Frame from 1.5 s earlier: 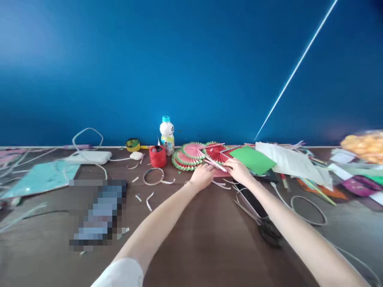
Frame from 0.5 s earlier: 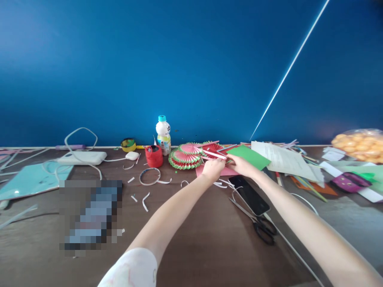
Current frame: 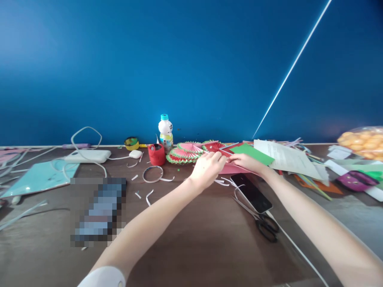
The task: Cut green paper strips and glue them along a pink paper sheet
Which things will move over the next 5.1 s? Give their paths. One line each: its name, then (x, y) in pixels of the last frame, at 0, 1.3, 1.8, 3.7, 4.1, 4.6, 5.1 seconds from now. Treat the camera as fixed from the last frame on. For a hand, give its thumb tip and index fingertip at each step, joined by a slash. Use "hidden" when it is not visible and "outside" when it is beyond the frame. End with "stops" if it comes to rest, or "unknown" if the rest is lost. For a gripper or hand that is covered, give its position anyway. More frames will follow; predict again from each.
pink paper sheet: (229, 168) (210, 242) (217, 233) (199, 223) (198, 223) (193, 231) (194, 198)
left hand: (220, 161)/(221, 163) (147, 223)/(153, 234) (170, 192)/(175, 200) (175, 187)/(175, 177) (184, 203)/(189, 200) (170, 212)/(178, 203) (161, 180)/(165, 177)
right hand: (231, 162)/(226, 164) (207, 179)/(200, 177) (232, 176)/(226, 180) unknown

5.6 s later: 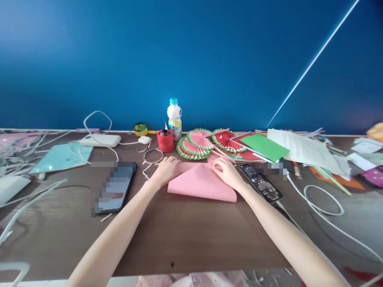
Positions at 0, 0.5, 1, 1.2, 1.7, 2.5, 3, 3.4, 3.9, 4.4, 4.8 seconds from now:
left hand: (180, 171)/(182, 164) (175, 167)/(176, 166) (176, 156)/(172, 159) (177, 155)/(175, 158) (178, 158)/(176, 159) (177, 156)/(176, 158) (176, 156)/(176, 158) (177, 156)/(176, 157) (176, 156)/(176, 157) (177, 159)/(173, 162) (174, 165)/(174, 168)
right hand: (213, 167)/(213, 169) (212, 169)/(213, 166) (217, 162)/(219, 154) (219, 162)/(219, 159) (221, 161)/(221, 160) (219, 163)/(221, 161) (220, 163)/(221, 161) (220, 162)/(221, 161) (220, 163)/(221, 160) (220, 163)/(221, 163) (219, 166)/(219, 168)

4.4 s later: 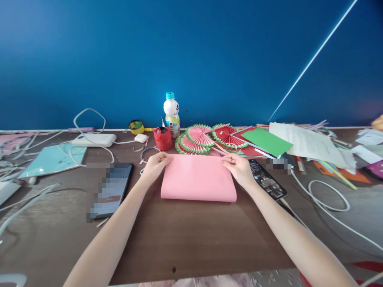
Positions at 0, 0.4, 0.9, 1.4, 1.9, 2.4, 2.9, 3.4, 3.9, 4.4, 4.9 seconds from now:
pink paper sheet: (199, 178) (202, 181) (202, 179) (196, 182) (199, 187) (199, 186) (193, 176) (192, 177) (192, 179) (200, 180) (187, 179)
left hand: (175, 159)/(170, 162) (172, 165)/(172, 168) (173, 166)/(178, 168) (175, 166)/(180, 167) (178, 171)/(182, 172) (198, 227)/(198, 202) (190, 215)/(193, 197) (187, 217)/(190, 200) (168, 214)/(169, 201) (183, 217)/(186, 196) (177, 217)/(178, 194)
right hand: (221, 162)/(221, 161) (219, 164)/(220, 166) (217, 164)/(216, 165) (203, 185)/(194, 187) (201, 212)/(194, 200) (206, 220)/(194, 201) (199, 214)/(190, 197) (198, 215)/(190, 199) (225, 212)/(213, 198) (234, 212)/(222, 197) (244, 202)/(232, 195)

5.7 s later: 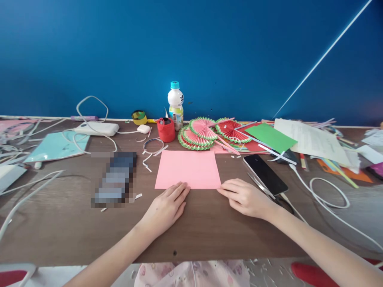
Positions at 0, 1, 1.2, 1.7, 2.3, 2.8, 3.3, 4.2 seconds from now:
pink paper sheet: (188, 169) (190, 169) (192, 169) (193, 169) (213, 197) (202, 200) (197, 195) (195, 200)
left hand: (183, 201)/(189, 189) (151, 199)/(158, 191) (155, 196)/(159, 188) (182, 190)/(186, 173) (188, 185)/(198, 182) (149, 193)/(170, 190) (191, 161)/(190, 159) (193, 158)/(194, 162)
right hand: (229, 195)/(217, 192) (210, 193)/(199, 188) (209, 189)/(199, 185) (210, 170)/(205, 160) (210, 164)/(196, 156) (202, 176)/(201, 163) (200, 164)/(199, 158) (199, 160)/(197, 161)

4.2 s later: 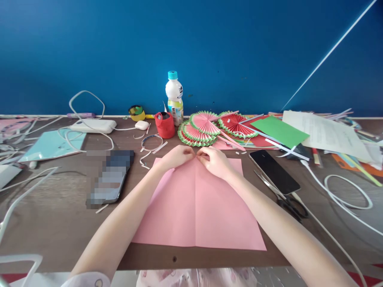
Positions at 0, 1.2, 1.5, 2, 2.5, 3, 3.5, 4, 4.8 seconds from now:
pink paper sheet: (196, 201) (201, 194) (199, 196) (199, 197) (198, 198) (199, 190) (199, 188) (201, 175) (200, 169)
left hand: (193, 155)/(194, 160) (185, 166)/(192, 155) (189, 168)/(192, 155) (189, 168)/(192, 155) (190, 169)/(192, 155) (186, 162)/(192, 160) (193, 212)/(195, 200) (198, 198)/(201, 198) (197, 183)/(202, 189)
right hand: (200, 157)/(197, 158) (203, 165)/(198, 155) (203, 168)/(199, 155) (204, 169)/(200, 155) (204, 169)/(201, 156) (204, 162)/(200, 158) (211, 229)/(204, 201) (212, 198)/(205, 198) (211, 182)/(211, 188)

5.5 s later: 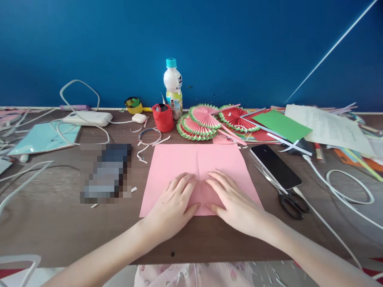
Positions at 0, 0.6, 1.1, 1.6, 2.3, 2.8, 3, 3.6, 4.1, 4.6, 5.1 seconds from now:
pink paper sheet: (199, 179) (199, 178) (199, 178) (198, 182) (198, 182) (197, 185) (197, 185) (197, 186) (196, 188) (169, 191) (167, 192)
left hand: (195, 201)/(199, 183) (201, 207)/(195, 171) (199, 207)/(197, 169) (200, 196)/(195, 168) (198, 197)/(195, 168) (192, 182)/(192, 162) (191, 183)/(192, 162) (191, 184)/(193, 164) (189, 185)/(192, 164) (188, 184)/(189, 164) (192, 161)/(192, 160)
right hand: (209, 203)/(204, 184) (207, 207)/(201, 176) (208, 208)/(201, 176) (203, 196)/(200, 171) (204, 197)/(200, 171) (202, 184)/(195, 165) unknown

